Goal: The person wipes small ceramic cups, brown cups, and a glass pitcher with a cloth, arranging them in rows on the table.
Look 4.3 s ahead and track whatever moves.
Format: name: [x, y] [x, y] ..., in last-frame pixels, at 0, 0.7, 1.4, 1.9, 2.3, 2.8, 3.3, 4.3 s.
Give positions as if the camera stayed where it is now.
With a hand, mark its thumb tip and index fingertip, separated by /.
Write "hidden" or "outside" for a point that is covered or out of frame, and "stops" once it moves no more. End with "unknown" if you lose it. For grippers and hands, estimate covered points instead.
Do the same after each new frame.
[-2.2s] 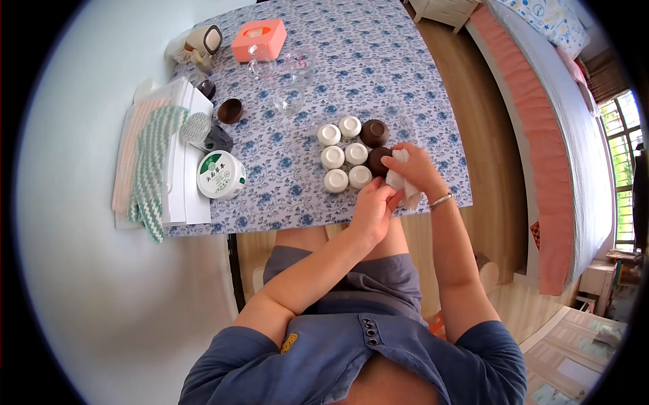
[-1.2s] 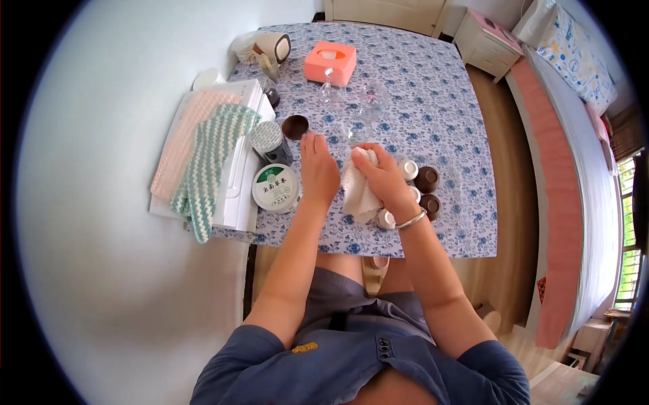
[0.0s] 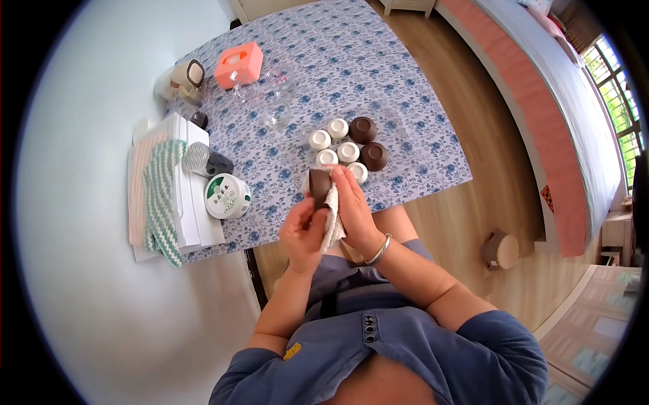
white cloth: [333, 218] [379, 251] [394, 146] [383, 138] [384, 139] [402, 147] [386, 143] [331, 120]
brown ceramic cup: [319, 186] [364, 213] [376, 123] [364, 121] [361, 122] stops
left hand: [320, 212]/[316, 200] [347, 225]/[350, 212] [371, 141]/[362, 118] [359, 135]/[350, 120] [363, 136]/[351, 115] [367, 140]/[349, 116] [344, 131]/[330, 108] [296, 82]/[265, 66]
right hand: [331, 172]/[321, 171] [380, 223]/[373, 197] [385, 117]/[383, 113] [370, 111]/[370, 115] [366, 109]/[365, 115] [390, 114]/[388, 113] [371, 115]/[370, 117] [314, 87]/[315, 98]

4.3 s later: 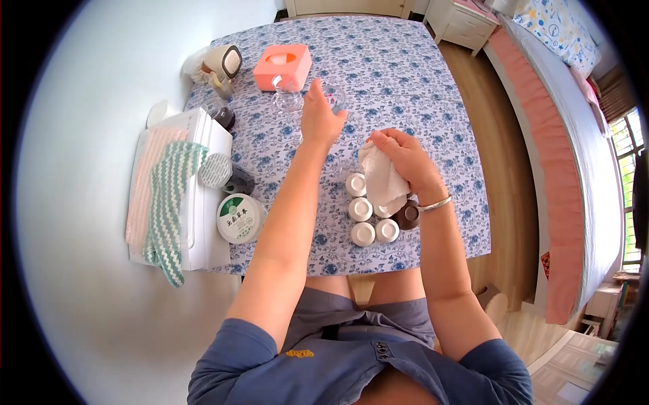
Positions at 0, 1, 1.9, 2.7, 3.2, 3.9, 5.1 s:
white cloth: [382, 176] [346, 185] hidden [471, 234] [478, 241] [433, 313] [387, 310]
small glass pitcher with red label: [286, 96] [274, 97] [447, 209] [447, 201] [441, 219] [404, 294] [344, 307]
left hand: [347, 111]/[317, 82] [278, 93]/[275, 101] [457, 240]/[445, 226] [447, 224]/[443, 195] [444, 246]/[430, 218] [395, 314]/[397, 276] [317, 316]/[350, 288]
right hand: [375, 133]/[370, 144] [334, 150]/[330, 147] [437, 234]/[445, 225] [462, 205]/[459, 202] [492, 223]/[488, 207] [449, 273]/[425, 276] [398, 305]/[392, 288]

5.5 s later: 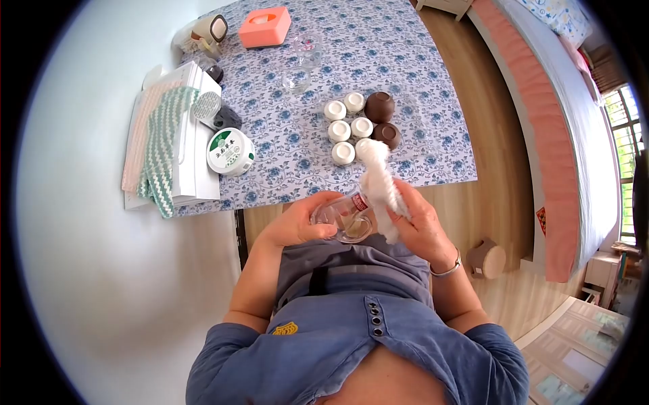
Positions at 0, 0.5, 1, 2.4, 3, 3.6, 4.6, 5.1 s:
white cloth: [380, 188] [382, 216] [389, 204] [358, 254] [366, 240] [360, 226] [378, 221] [381, 216]
small glass pitcher with red label: [345, 215] [343, 215] [350, 207] [330, 206] [337, 191] [338, 215] [352, 219] [349, 220]
left hand: [333, 229]/[338, 194] [327, 215]/[335, 192] [332, 198]/[336, 181] [307, 194]/[325, 162] [314, 191]/[313, 161] [309, 200]/[321, 192] [320, 199]/[340, 192] [341, 204]/[363, 212]
right hand: [394, 213]/[390, 181] [386, 218]/[380, 199] [384, 214]/[385, 197] [345, 254]/[337, 243] [355, 222]/[348, 218] [349, 237]/[347, 221] [364, 241]/[362, 215] [366, 231]/[366, 213]

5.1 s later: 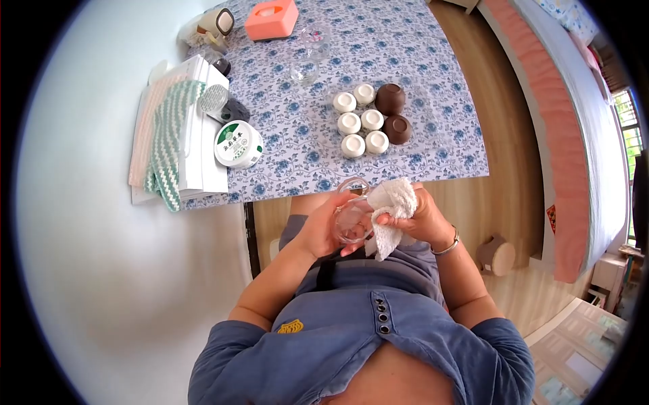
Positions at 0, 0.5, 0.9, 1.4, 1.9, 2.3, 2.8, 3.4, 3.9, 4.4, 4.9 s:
white cloth: [391, 211] [399, 217] [409, 185] [379, 165] [382, 156] [379, 196] [358, 216] [392, 173] [379, 209] [381, 212] [377, 222]
small glass pitcher with red label: [358, 215] [367, 226] [380, 209] [356, 195] [352, 193] [356, 196] [339, 183] [356, 194] [354, 212] [354, 210] [358, 220]
left hand: [350, 198]/[373, 207] [368, 207]/[383, 219] [369, 205]/[380, 192] [343, 182]/[355, 169] [333, 180]/[353, 169] [354, 185]/[358, 173] [343, 197]/[322, 165] [357, 204]/[346, 174] [362, 222]/[358, 197] [364, 221]/[359, 191] [359, 232]/[364, 205]
right hand: [375, 226]/[376, 207] [385, 235]/[385, 215] [402, 181]/[397, 171] [368, 199]/[371, 177] [388, 172]/[385, 165] [373, 175]/[376, 169] [377, 180]/[349, 175] [408, 190]/[411, 181] [371, 231]/[372, 213] [392, 214]/[387, 184] [388, 237]/[382, 228]

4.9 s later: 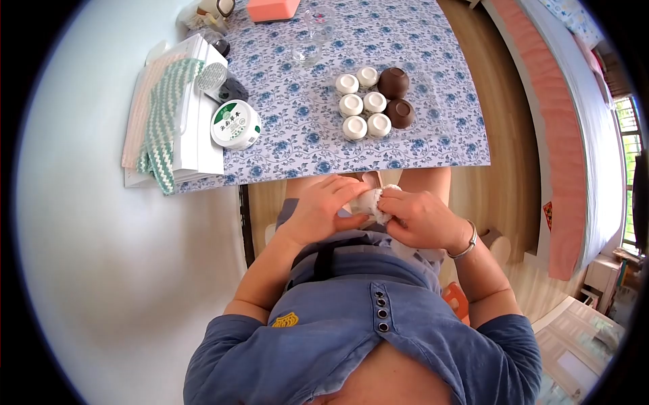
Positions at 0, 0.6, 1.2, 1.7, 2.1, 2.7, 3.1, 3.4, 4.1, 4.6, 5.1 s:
white cloth: [379, 205] [385, 207] [393, 202] [373, 209] [386, 201] [384, 212] [391, 247] [401, 228] [380, 220] [389, 225] [377, 236]
small glass pitcher with red label: [360, 202] [356, 200] [359, 193] [356, 202] [357, 192] [356, 205] [361, 226] [358, 197] [358, 206] [351, 195] [348, 201]
left hand: [361, 215]/[367, 187] [361, 213]/[365, 184] [364, 209]/[365, 178] [356, 214]/[363, 187] [361, 212]/[364, 179] [358, 221]/[365, 195] [355, 236]/[373, 212] [358, 216]/[363, 168] [354, 203]/[351, 169] [343, 186]/[342, 163] [350, 195]/[347, 169]
right hand: [391, 221]/[384, 211] [385, 214]/[384, 193] [388, 203]/[398, 180] [379, 222]/[376, 200] [397, 212]/[395, 185] [387, 230]/[376, 201] [377, 254]/[367, 239] [388, 231]/[372, 215] [374, 248]/[372, 230] [397, 230]/[386, 206] [377, 240]/[365, 208]

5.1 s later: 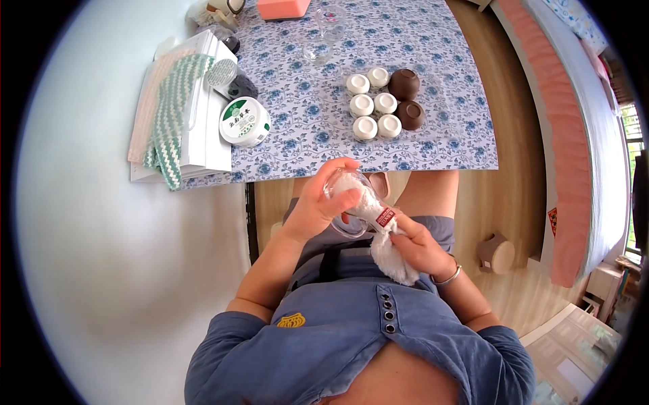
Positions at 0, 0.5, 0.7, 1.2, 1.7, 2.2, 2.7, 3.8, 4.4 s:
white cloth: [385, 238] [379, 227] [388, 230] [379, 215] [407, 188] [308, 120] [306, 131] stops
small glass pitcher with red label: [358, 201] [370, 203] [373, 204] [368, 198] [315, 162] [285, 139] [391, 163] [441, 103] [438, 99]
left hand: [361, 196]/[358, 169] [357, 189]/[359, 165] [362, 224]/[361, 167] [364, 201]/[356, 170] [288, 152]/[315, 162] [257, 146]/[293, 143] [374, 140]/[412, 188] [445, 128]/[435, 109] [440, 117]/[430, 100]
right hand: [386, 241]/[374, 209] [373, 232]/[369, 210] [386, 229]/[379, 206] [378, 223]/[372, 206] [406, 205]/[410, 182] [319, 146]/[324, 108] [418, 151]/[403, 125] [457, 99]/[457, 105] [452, 93]/[456, 96]

